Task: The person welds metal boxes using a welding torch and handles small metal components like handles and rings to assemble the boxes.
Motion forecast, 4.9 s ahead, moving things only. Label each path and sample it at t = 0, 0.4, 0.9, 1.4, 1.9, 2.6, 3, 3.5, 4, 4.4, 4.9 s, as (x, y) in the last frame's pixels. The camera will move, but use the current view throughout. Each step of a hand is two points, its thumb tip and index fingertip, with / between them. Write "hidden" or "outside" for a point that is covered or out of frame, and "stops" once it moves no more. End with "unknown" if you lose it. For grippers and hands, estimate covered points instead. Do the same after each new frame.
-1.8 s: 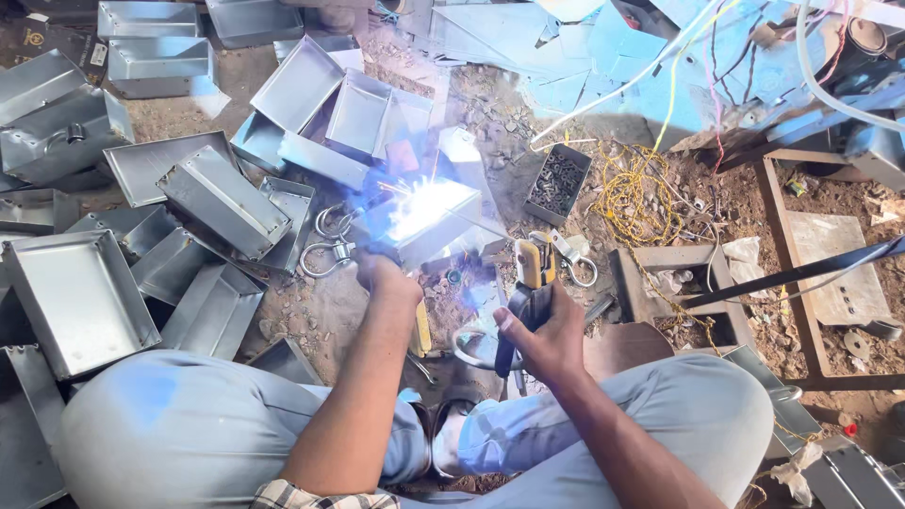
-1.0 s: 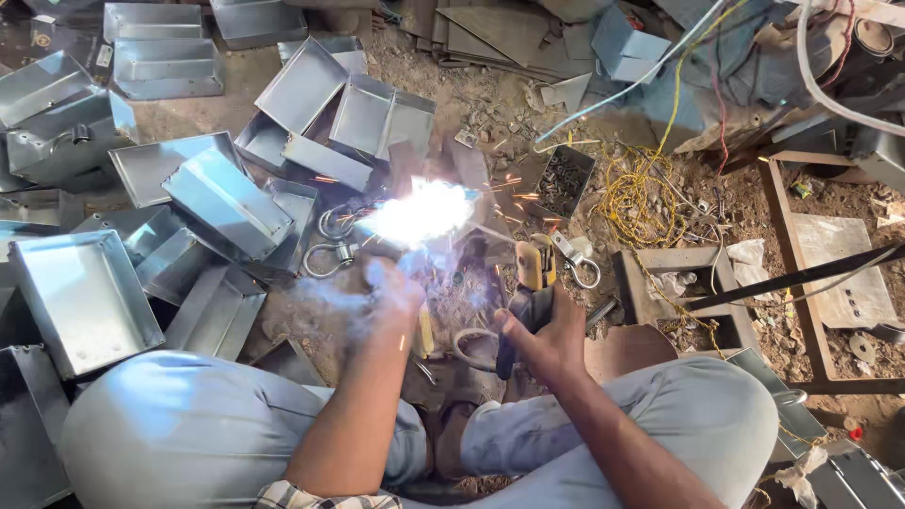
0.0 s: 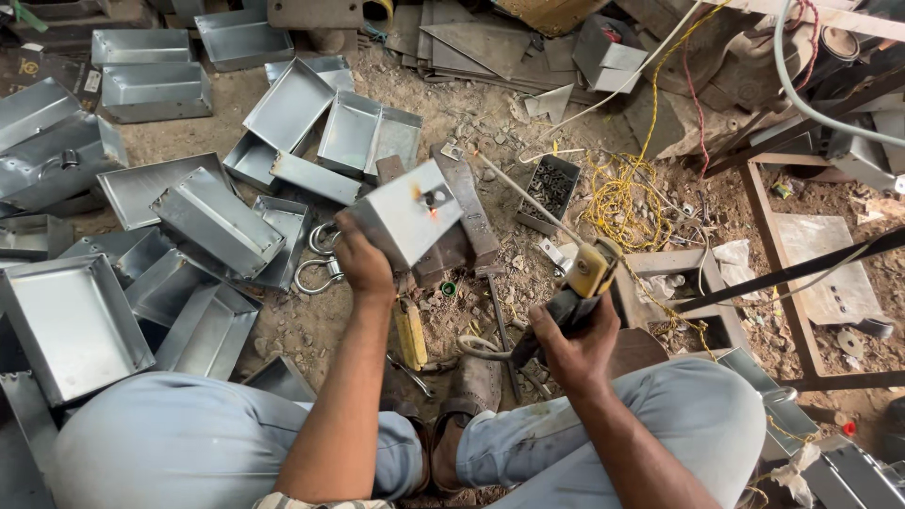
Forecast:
yellow and black welding electrode holder: (580, 290) (549, 286) (528, 284) (530, 286) (523, 285) (539, 283) (526, 284) (521, 284) (552, 281) (559, 276) (549, 280)
left hand: (341, 224)/(367, 223) (351, 222)/(367, 234) (348, 225)/(362, 244) (350, 222)/(360, 235) (350, 224)/(362, 238) (352, 223)/(360, 235) (352, 222)/(360, 240) (357, 230)/(368, 251) (355, 223)/(361, 232) (353, 225)/(364, 239) (350, 225)/(361, 242)
right hand: (530, 309)/(558, 291) (512, 316)/(540, 293) (493, 315)/(524, 301) (497, 314)/(527, 297) (487, 316)/(517, 298) (497, 311)/(530, 292) (491, 314)/(523, 296) (489, 313)/(515, 297) (505, 307)/(536, 295) (520, 300)/(549, 285) (514, 307)/(540, 288)

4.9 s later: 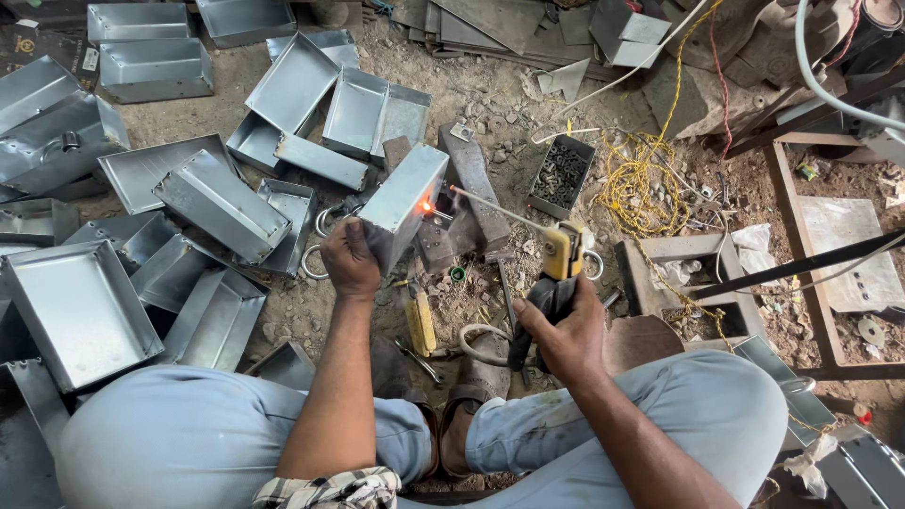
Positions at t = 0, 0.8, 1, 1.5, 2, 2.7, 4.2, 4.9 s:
yellow and black welding electrode holder: (557, 276) (575, 263) (598, 254) (585, 251) (534, 226) (528, 246) (549, 240) (544, 240)
metal box with small bracket: (403, 205) (396, 185) (435, 179) stops
left hand: (353, 219)/(365, 235) (328, 190)/(364, 193) (357, 165)/(384, 173) (366, 166)/(369, 186) (484, 303)/(487, 274) (511, 328)/(496, 283) (513, 321)/(505, 292) (515, 320)/(508, 295)
right hand: (521, 303)/(547, 283) (533, 288)/(561, 274) (553, 272)/(579, 260) (543, 269)/(569, 261) (498, 260)/(526, 243) (490, 271)/(518, 253) (513, 260)/(531, 253) (529, 254)/(532, 252)

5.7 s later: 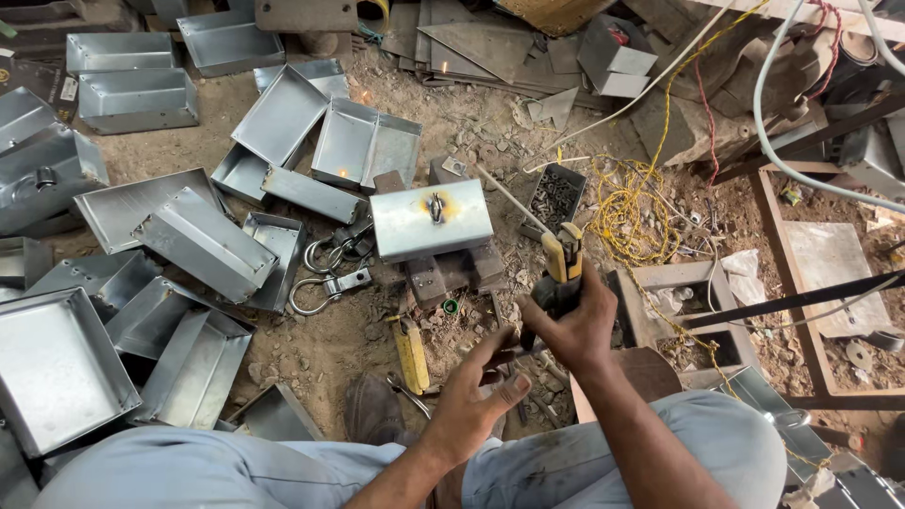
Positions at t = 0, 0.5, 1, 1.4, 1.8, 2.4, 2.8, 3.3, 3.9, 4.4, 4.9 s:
yellow and black welding electrode holder: (560, 277) (536, 286) (535, 285) (534, 282) (539, 285) (532, 286) (530, 287) (546, 286) (533, 287) (529, 271) (575, 253)
left hand: (528, 381)/(512, 332) (526, 378)/(514, 339) (525, 378)/(513, 339) (521, 378)/(511, 339) (522, 375)/(514, 341) (521, 375)/(510, 342) (519, 378)/(506, 340) (520, 377)/(510, 341) (497, 362)/(495, 339) (498, 355)/(496, 325) (424, 365)/(419, 316)
right hand: (518, 300)/(546, 284) (506, 310)/(532, 289) (503, 310)/(528, 294) (501, 311)/(528, 291) (504, 310)/(533, 285) (501, 311)/(525, 293) (502, 313)/(524, 296) (510, 309)/(536, 295) (492, 321)/(519, 283) (488, 326)/(510, 291) (533, 309)/(556, 277)

